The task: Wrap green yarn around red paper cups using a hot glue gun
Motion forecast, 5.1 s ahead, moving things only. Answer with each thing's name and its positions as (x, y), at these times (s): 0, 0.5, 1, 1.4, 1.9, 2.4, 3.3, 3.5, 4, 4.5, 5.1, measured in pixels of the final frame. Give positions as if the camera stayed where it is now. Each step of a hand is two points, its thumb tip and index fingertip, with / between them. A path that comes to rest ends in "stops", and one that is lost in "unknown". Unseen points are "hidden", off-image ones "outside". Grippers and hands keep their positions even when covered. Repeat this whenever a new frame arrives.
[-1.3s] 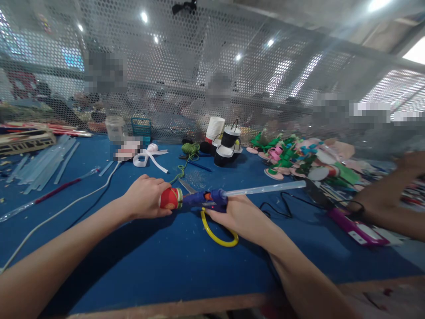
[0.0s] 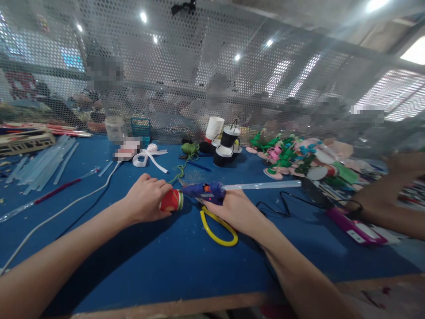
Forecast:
red paper cup: (170, 200) (168, 198) (166, 197) (167, 197) (169, 199) (171, 200) (171, 197) (173, 197) (178, 204) (181, 201) (184, 207)
blue hot glue gun: (207, 191) (206, 198) (205, 199) (209, 194) (209, 192) (210, 190) (221, 164) (217, 169) (212, 178) stops
green yarn strand: (181, 172) (181, 172) (181, 172) (181, 172) (181, 172) (181, 172) (181, 172) (181, 172) (183, 180) (190, 183) (193, 180)
left hand: (169, 212)/(170, 192) (169, 210)/(165, 195) (168, 209)/(164, 195) (169, 209)/(167, 192) (169, 211)/(169, 191) (168, 209)/(173, 188) (170, 209)/(172, 185) (172, 209)/(176, 182) (176, 212)/(188, 176) (183, 215)/(192, 175) (187, 224)/(195, 182)
right hand: (207, 199)/(217, 209) (211, 206)/(209, 215) (211, 208)/(211, 215) (210, 203)/(212, 211) (210, 200)/(218, 209) (208, 196)/(219, 206) (218, 171)/(222, 176) (215, 170)/(220, 180) (187, 188)/(188, 187) (192, 182)/(194, 183) (195, 179)/(196, 176)

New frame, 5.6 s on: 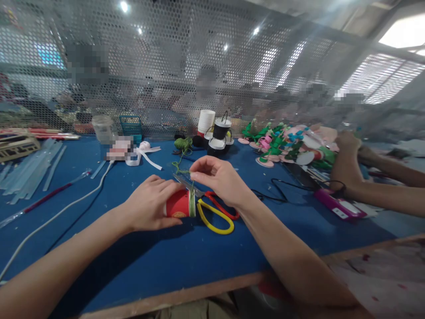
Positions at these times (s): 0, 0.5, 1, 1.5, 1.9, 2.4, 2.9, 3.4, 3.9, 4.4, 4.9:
red paper cup: (179, 204) (179, 211) (179, 208) (180, 206) (180, 205) (180, 202) (171, 186) (171, 191) (170, 193) (174, 198) (177, 201)
green yarn strand: (189, 176) (188, 179) (188, 181) (187, 182) (189, 182) (189, 180) (184, 178) (182, 183) (181, 182) (185, 181) (185, 178)
left hand: (183, 221)/(185, 189) (182, 226)/(186, 198) (182, 221)/(187, 195) (184, 216)/(187, 192) (182, 211)/(187, 190) (178, 205)/(188, 187) (177, 197)/(174, 173) (176, 205)/(182, 173) (176, 204)/(177, 180) (178, 206)/(182, 185) (180, 209)/(186, 183)
right hand: (190, 175)/(191, 172) (189, 178)/(190, 177) (190, 182)/(190, 180) (189, 185)/(188, 182) (190, 184)/(193, 177) (189, 179)/(192, 176) (188, 171)/(189, 183) (182, 187)/(186, 191) (182, 190)/(186, 194) (189, 174)/(187, 180) (183, 174)/(177, 189)

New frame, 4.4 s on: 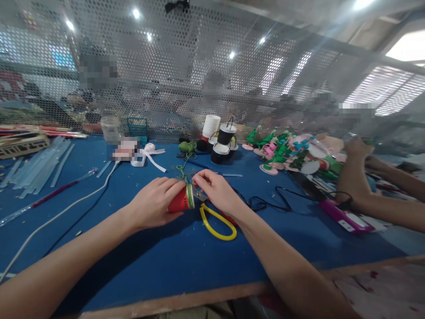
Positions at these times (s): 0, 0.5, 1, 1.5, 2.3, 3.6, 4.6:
red paper cup: (179, 200) (181, 203) (178, 199) (180, 203) (181, 203) (177, 197) (178, 186)
left hand: (182, 209)/(186, 188) (183, 212)/(191, 186) (181, 208)/(186, 186) (182, 207)/(189, 188) (181, 208)/(190, 187) (180, 205)/(186, 183) (173, 181)/(167, 169)
right hand: (194, 176)/(192, 183) (189, 176)/(182, 191) (198, 170)/(203, 179) (193, 185)/(192, 189) (187, 185)/(190, 188) (188, 192)/(191, 197) (192, 184)/(195, 192)

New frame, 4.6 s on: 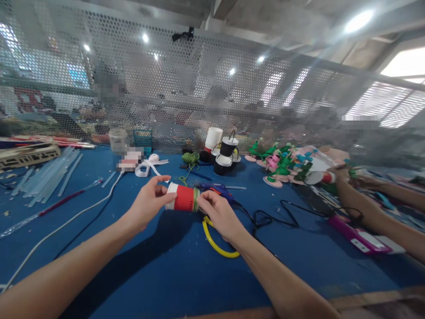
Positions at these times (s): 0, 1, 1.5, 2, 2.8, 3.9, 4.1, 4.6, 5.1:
green yarn strand: (197, 197) (195, 200) (196, 197) (196, 198) (195, 198) (194, 199) (194, 199) (195, 196) (184, 188)
left hand: (178, 193)/(172, 180) (185, 197)/(184, 194) (181, 193)/(173, 182) (186, 196)/(185, 196) (184, 197)/(184, 197) (185, 198)/(185, 197) (187, 198)/(185, 198) (185, 190)/(187, 198) (188, 204)/(186, 203)
right hand: (197, 196)/(199, 205) (196, 199)/(198, 207) (197, 196)/(199, 205) (196, 196)/(199, 205) (194, 197)/(197, 206) (195, 198)/(196, 205) (195, 198)/(196, 206) (203, 192)/(193, 193) (195, 200)/(179, 201)

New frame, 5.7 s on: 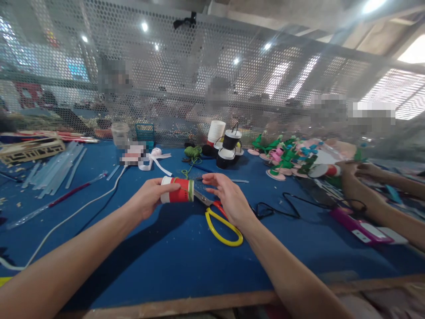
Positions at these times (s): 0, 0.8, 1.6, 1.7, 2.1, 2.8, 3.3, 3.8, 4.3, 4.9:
red paper cup: (177, 191) (182, 192) (189, 205) (190, 200) (190, 199) (183, 195) (187, 199) (187, 201) (181, 191) (176, 188)
blue hot glue gun: (222, 183) (222, 183) (222, 183) (222, 183) (222, 183) (219, 180) (219, 182) (219, 166) (227, 175) (214, 190)
left hand: (183, 186)/(181, 185) (188, 187)/(179, 184) (192, 212)/(198, 185) (195, 209)/(195, 182) (196, 212)/(197, 187) (192, 204)/(185, 185) (188, 204)/(197, 189) (184, 204)/(197, 191) (192, 199)/(184, 182) (190, 192)/(178, 179)
right hand: (216, 174)/(204, 178) (190, 200)/(192, 179) (198, 197)/(195, 176) (197, 194)/(197, 174) (192, 202)/(189, 183) (222, 183)/(226, 184) (223, 187)/(224, 186) (224, 177)/(223, 172) (217, 186)/(214, 190) (205, 197)/(203, 196)

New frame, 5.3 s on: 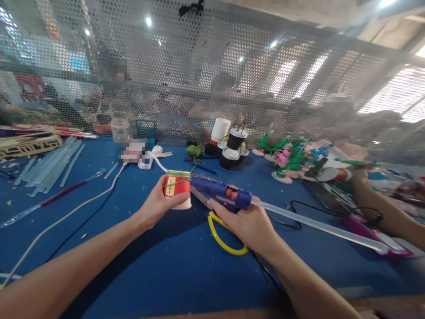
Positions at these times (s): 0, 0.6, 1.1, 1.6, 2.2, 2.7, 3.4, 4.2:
red paper cup: (177, 189) (178, 188) (178, 189) (179, 199) (174, 199) (178, 200) (177, 198) (180, 192)
blue hot glue gun: (223, 193) (229, 191) (235, 187) (233, 187) (221, 183) (226, 191) (227, 186) (228, 196)
left hand: (190, 192)/(180, 178) (186, 192)/(183, 176) (184, 191)/(184, 178) (178, 206)/(183, 186) (169, 210)/(177, 188) (175, 212)/(180, 189) (176, 208)/(184, 190) (177, 203)/(186, 184)
right hand: (212, 200)/(211, 202) (215, 197)/(211, 201) (218, 196)/(223, 210) (218, 196)/(223, 209) (211, 196)/(224, 208) (217, 200)/(214, 199) (218, 195)/(228, 209) (220, 203)/(220, 204)

